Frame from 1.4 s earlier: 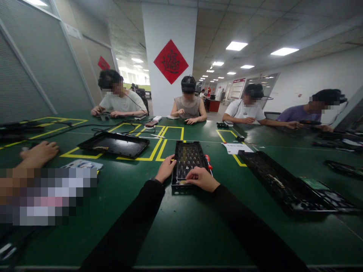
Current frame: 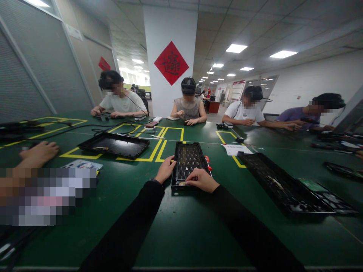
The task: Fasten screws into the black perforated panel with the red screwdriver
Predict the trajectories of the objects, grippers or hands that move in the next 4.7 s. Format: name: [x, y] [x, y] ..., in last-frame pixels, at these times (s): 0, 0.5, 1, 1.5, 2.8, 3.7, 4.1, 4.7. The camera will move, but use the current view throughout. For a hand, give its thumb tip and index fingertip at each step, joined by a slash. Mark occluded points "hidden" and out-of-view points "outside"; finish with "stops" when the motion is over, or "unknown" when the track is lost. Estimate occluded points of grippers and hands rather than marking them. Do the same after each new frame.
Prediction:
red and black screwdriver: [209, 165] [209, 165] [209, 165] [209, 165] [209, 165] [209, 165] [209, 168] [192, 151]
left hand: [175, 161]/[176, 156] [175, 161]/[176, 156] [175, 161]/[176, 156] [175, 161]/[176, 156] [175, 161]/[175, 156] [175, 161]/[175, 156] [175, 167]/[176, 158] [182, 170]/[184, 172]
right hand: [187, 183]/[186, 182] [189, 175]/[188, 175] [187, 168]/[189, 168] [183, 177]/[182, 175] [180, 182]/[179, 182] [208, 163]/[210, 164] [207, 169]/[213, 174] [196, 155]/[192, 153]

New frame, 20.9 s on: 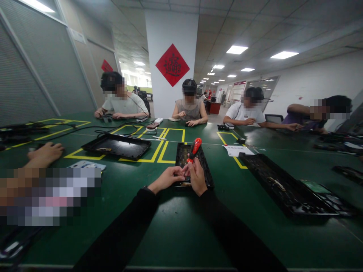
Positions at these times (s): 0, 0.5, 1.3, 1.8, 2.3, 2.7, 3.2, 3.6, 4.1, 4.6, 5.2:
right hand: [190, 163]/[188, 158] [190, 163]/[189, 158] [190, 164]/[188, 159] [190, 163]/[189, 158] [190, 163]/[188, 159] [190, 163]/[188, 159] [191, 163]/[188, 158] [189, 164]/[188, 158] [183, 167]/[186, 165] stops

